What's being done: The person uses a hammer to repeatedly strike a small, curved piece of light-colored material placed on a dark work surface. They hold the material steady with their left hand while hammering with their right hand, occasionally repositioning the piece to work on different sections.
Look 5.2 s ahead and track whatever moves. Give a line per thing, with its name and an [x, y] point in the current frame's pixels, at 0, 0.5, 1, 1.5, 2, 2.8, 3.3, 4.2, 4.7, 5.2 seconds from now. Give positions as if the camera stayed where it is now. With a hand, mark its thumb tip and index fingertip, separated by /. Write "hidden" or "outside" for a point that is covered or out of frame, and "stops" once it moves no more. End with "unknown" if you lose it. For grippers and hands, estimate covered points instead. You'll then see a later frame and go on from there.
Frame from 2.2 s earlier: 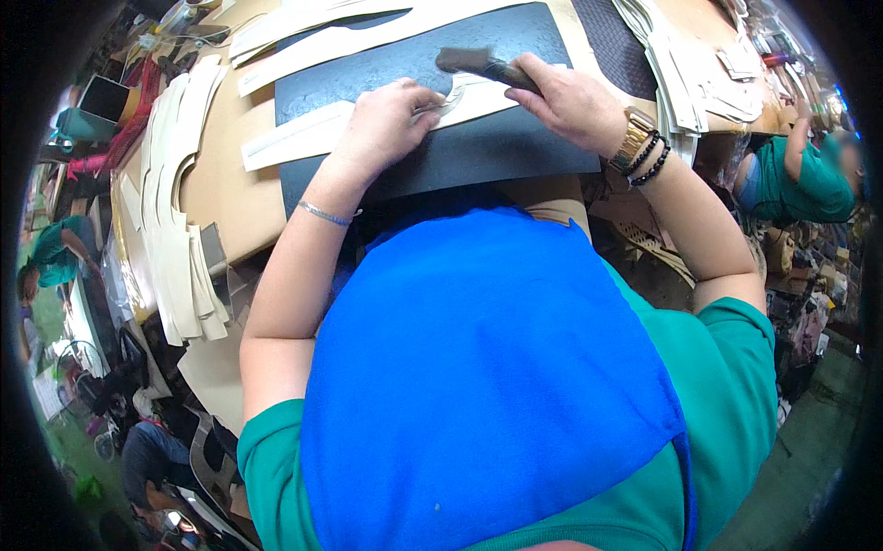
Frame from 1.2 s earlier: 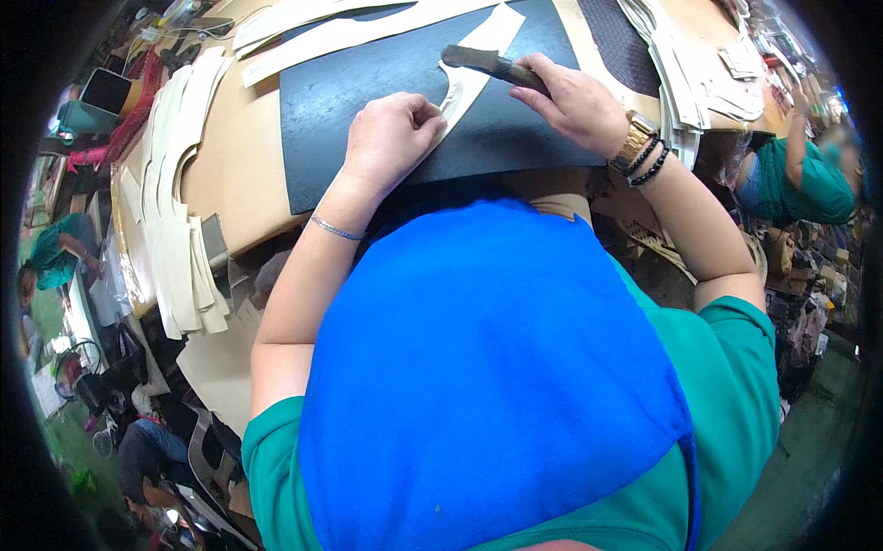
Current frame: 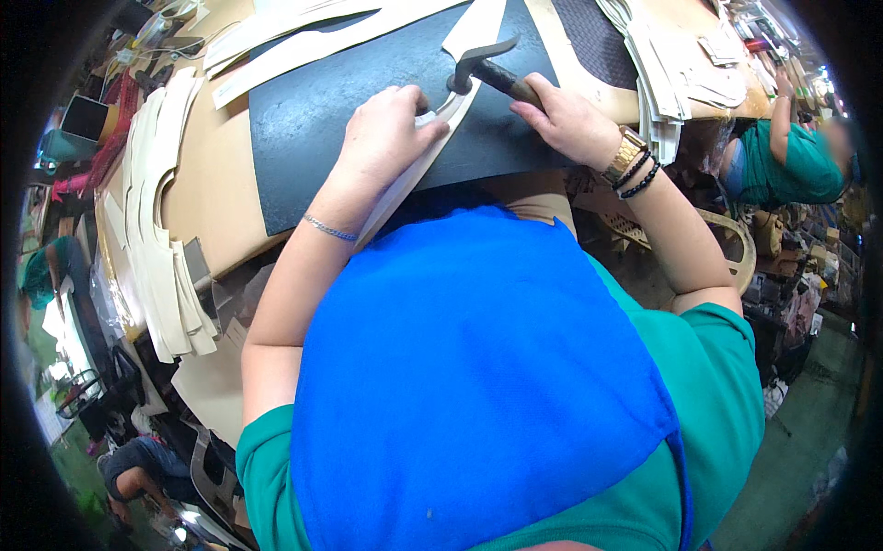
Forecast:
cobbler's hammer: [506, 81] [506, 96] [505, 91] [493, 108] [497, 95] [471, 116] [486, 98] [464, 83] [454, 97] [439, 118]
curved cream leather strip: [457, 107] [460, 109] [463, 103] [455, 116] [459, 107] [461, 107] [479, 78] [479, 85] [468, 85] [466, 93]
left hand: [444, 119]/[427, 111] [438, 122]/[413, 113] [438, 130]/[433, 122] [420, 134]/[417, 130] [412, 137]/[409, 131] [409, 168]/[396, 159] [414, 128]/[393, 104] [392, 140]/[394, 128] [382, 152]/[389, 135] [364, 176]/[367, 162]
right hand: [513, 104]/[525, 93] [514, 121]/[530, 109] [507, 124]/[524, 110] [504, 127]/[517, 112] [500, 128]/[508, 111] [485, 135]/[490, 111] [492, 124]/[507, 108] [473, 101]/[486, 90] [463, 121]/[474, 104] [444, 143]/[452, 122]

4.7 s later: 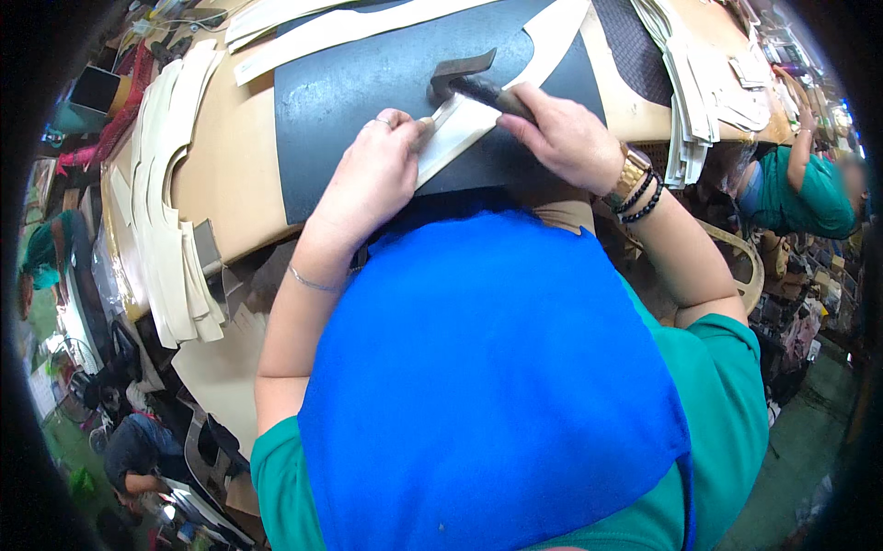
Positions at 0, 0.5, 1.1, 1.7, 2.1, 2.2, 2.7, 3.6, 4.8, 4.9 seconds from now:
cobbler's hammer: [495, 96] [481, 117] [569, 75] [596, 77] [589, 79] [593, 79] [605, 73] [594, 69] [543, 56] [538, 61]
curved cream leather strip: [519, 88] [516, 96] [447, 102] [321, 17] [151, 152] [158, 137] hidden hidden hidden hidden
curved cream leather strip: [382, 21] [382, 21] [382, 21] [382, 21] [382, 21] [382, 21] [460, 110] [451, 133] [415, 159] [421, 154]
left hand: [416, 146]/[424, 129] [394, 168]/[399, 154] [279, 174]/[275, 161] [230, 106]/[233, 97] [149, 186]/[138, 183] [255, 81]/[236, 64] [459, 161]/[442, 124] [513, 49]/[513, 38] [474, 76]/[464, 69] [477, 91]/[464, 81]
right hand: [504, 123]/[515, 105] [484, 144]/[493, 122] [570, 102]/[564, 103] [593, 92]/[575, 99] [584, 94]/[570, 98] [585, 92]/[570, 97] [596, 94]/[604, 97] [587, 86]/[600, 81] [544, 76]/[553, 70] [540, 79]/[549, 73]

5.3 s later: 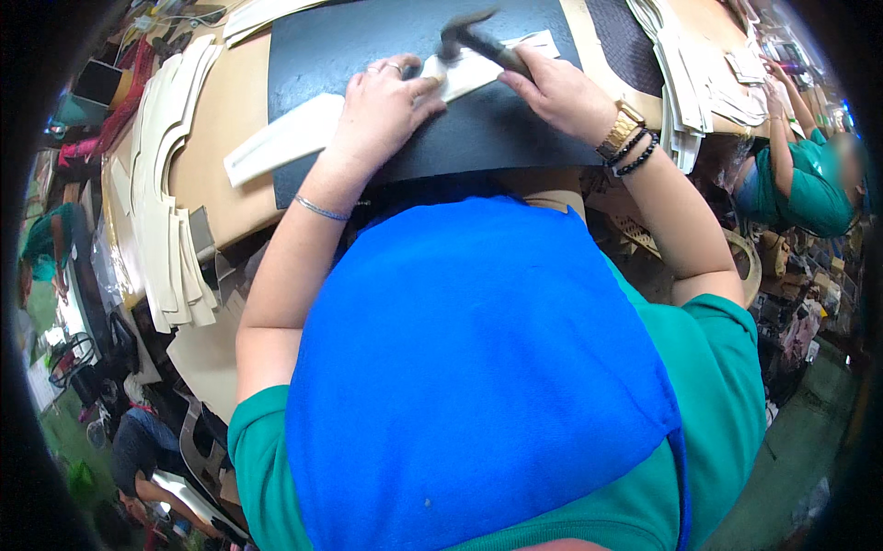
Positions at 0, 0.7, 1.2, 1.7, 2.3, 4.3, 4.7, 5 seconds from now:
cobbler's hammer: [501, 56] [506, 64] [482, 35] [488, 49] [485, 51] [460, 77] [489, 77] [487, 80]
curved cream leather strip: [390, 110] [390, 91] [401, 81] [394, 88] [379, 97] [410, 115] [439, 104] [436, 98]
left hand: [439, 103]/[429, 76] [425, 70]/[410, 65] [419, 76]/[424, 71] [420, 81]/[421, 71] [412, 87]/[407, 79] [406, 115]/[395, 106] [430, 110]/[424, 103] [426, 120]/[417, 114]
right hand: [506, 72]/[517, 63] [507, 84]/[519, 76] [481, 49]/[497, 34] [495, 61]/[507, 49] [491, 71]/[505, 60] [467, 93]/[473, 70] [498, 100]/[509, 78] [494, 102]/[504, 77]

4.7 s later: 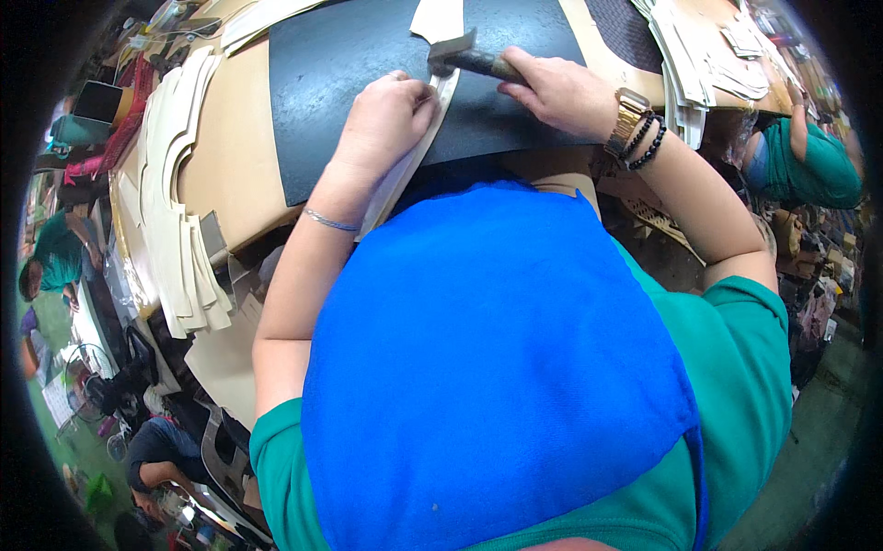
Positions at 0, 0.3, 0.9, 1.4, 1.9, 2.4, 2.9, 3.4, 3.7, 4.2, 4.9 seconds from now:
cobbler's hammer: [488, 65] [486, 67] [485, 82] [501, 69] [497, 81] [483, 89] [469, 83] [467, 82] [446, 50] [437, 73] [417, 106]
curved cream leather strip: [441, 96] [437, 91] [438, 94] [459, 68] [458, 68] [457, 67] [459, 44] [457, 51] [460, 47] [456, 54] [448, 59]
left hand: [433, 102]/[426, 96] [430, 111]/[420, 106] [419, 123]/[408, 118] [430, 106]/[423, 95] [425, 108]/[421, 100] [421, 125]/[411, 116] [395, 111]/[389, 96] [392, 102]/[389, 88] [382, 114]/[389, 97] [375, 139]/[374, 123] [368, 165]/[360, 165]
right hand: [499, 86]/[508, 64] [495, 88]/[503, 64] [489, 103]/[496, 77] [508, 87]/[517, 70] [508, 104]/[522, 86] [495, 108]/[504, 87] [477, 105]/[495, 90] [478, 101]/[492, 89] [451, 71]/[464, 57] [440, 95]/[446, 74] [436, 128]/[444, 107]

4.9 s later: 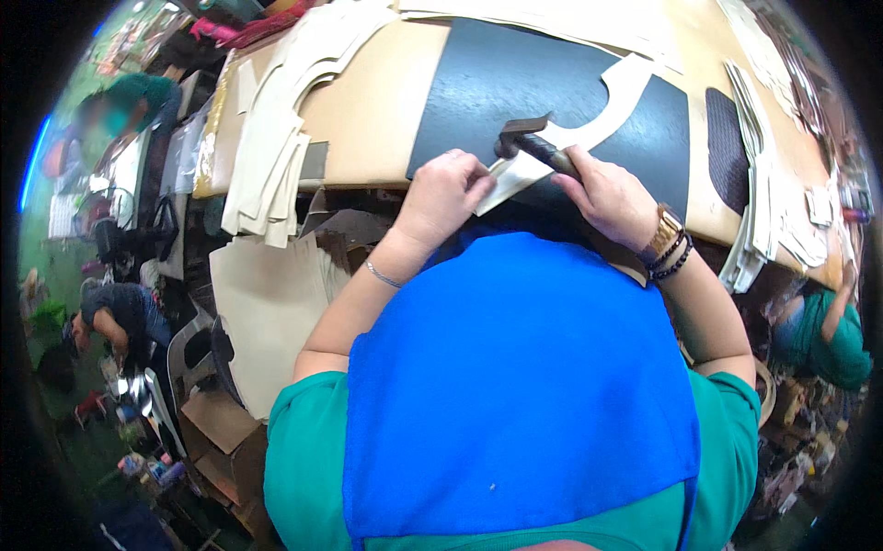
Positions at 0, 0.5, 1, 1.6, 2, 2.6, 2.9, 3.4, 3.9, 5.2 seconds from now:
cobbler's hammer: [550, 154] [650, 150] [668, 156] [665, 154] [665, 155] [664, 152] [664, 150] [664, 154] [660, 151] [679, 146]
curved cream leather strip: [596, 131] [540, 114] [391, 49] [288, 90] [294, 84] [298, 82] [302, 81] [301, 75] [298, 76] hidden
curved cream leather strip: hidden hidden hidden hidden hidden hidden hidden hidden [541, 35] [548, 149]
left hand: [487, 180]/[479, 177] [444, 137]/[431, 121] [371, 48]/[374, 45] [294, 110]/[279, 109] [292, 110]/[278, 105] [303, 106]/[280, 109] [307, 107]/[283, 105] [293, 104]/[268, 106] [502, 17]/[491, 6] [612, 111]/[606, 90]
right hand: [558, 180]/[570, 166] [648, 167]/[635, 164] [669, 170]/[651, 167] [668, 168]/[650, 167] [669, 167]/[651, 166] [668, 166]/[650, 165] [668, 165]/[650, 165] [667, 167]/[648, 166] [656, 163]/[642, 164] [672, 158]/[685, 157]

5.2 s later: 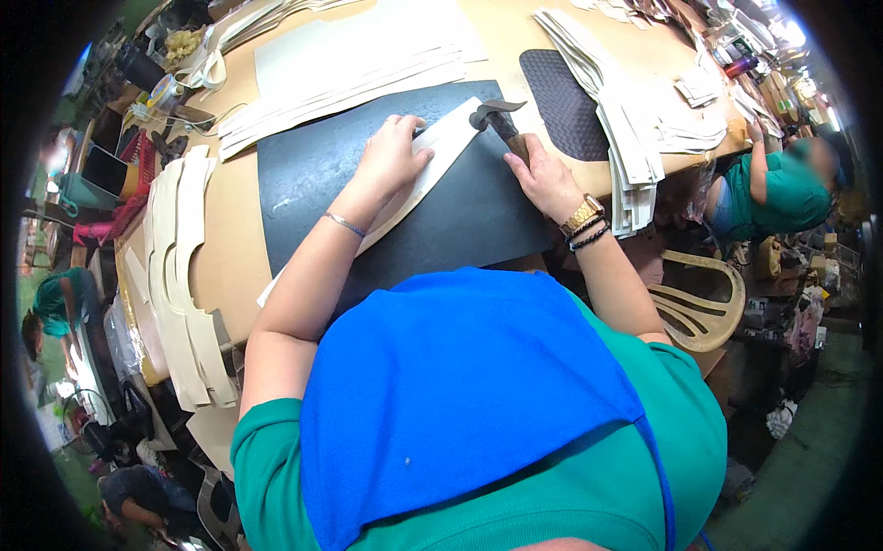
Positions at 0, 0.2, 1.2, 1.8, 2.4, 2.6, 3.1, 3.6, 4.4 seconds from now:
cobbler's hammer: [512, 138] [514, 137] [490, 114] [471, 129] [457, 144] [453, 144] [462, 162] [460, 162] [444, 158]
curved cream leather strip: [390, 215] [391, 216] [394, 224] [381, 240] [381, 229] [374, 216] [369, 206] stops
left hand: [430, 146]/[418, 126] [441, 137]/[433, 124] [429, 142]/[434, 133] [409, 166]/[414, 153] [423, 199]/[407, 178] [414, 208]/[405, 179] [405, 200]/[381, 184] [399, 183]/[397, 180] [397, 187]/[390, 175]
right hand: [508, 155]/[523, 143] [510, 154]/[524, 143] [490, 136]/[498, 121] [473, 150]/[480, 135] [459, 165]/[466, 149] [455, 164]/[461, 151] [467, 183]/[478, 171] [464, 182]/[477, 171] [453, 176]/[461, 160]

